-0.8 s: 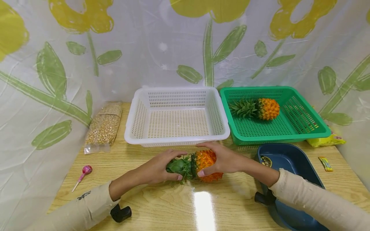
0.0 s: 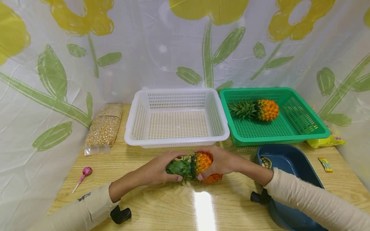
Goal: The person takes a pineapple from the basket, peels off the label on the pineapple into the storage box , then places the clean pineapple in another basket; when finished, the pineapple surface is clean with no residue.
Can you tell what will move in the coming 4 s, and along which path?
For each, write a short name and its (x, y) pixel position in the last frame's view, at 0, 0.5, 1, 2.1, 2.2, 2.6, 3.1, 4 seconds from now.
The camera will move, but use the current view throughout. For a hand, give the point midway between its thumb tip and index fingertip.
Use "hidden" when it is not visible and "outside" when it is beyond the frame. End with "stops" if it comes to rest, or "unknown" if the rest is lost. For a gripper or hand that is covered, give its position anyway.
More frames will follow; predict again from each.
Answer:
small orange pineapple with green crown: (199, 167) (200, 167) (201, 169) (218, 168) (220, 168) (226, 168) (236, 153) (255, 125)
left hand: (181, 164) (181, 165) (181, 166) (173, 143) (172, 141) (172, 139) (172, 140) (170, 143)
right hand: (191, 163) (193, 165) (195, 165) (213, 163) (216, 164) (222, 165) (232, 150) (248, 123)

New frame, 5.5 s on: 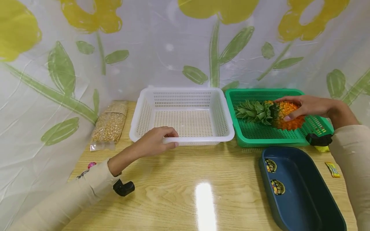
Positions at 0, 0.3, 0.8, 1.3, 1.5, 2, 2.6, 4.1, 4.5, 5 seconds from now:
small orange pineapple with green crown: (279, 115) (279, 115) (277, 118) (278, 120) (278, 121) (277, 125) stops
right hand: (273, 110) (274, 110) (273, 112) (271, 113) (271, 115) (270, 118) (271, 120) (272, 118) (274, 114) (267, 106)

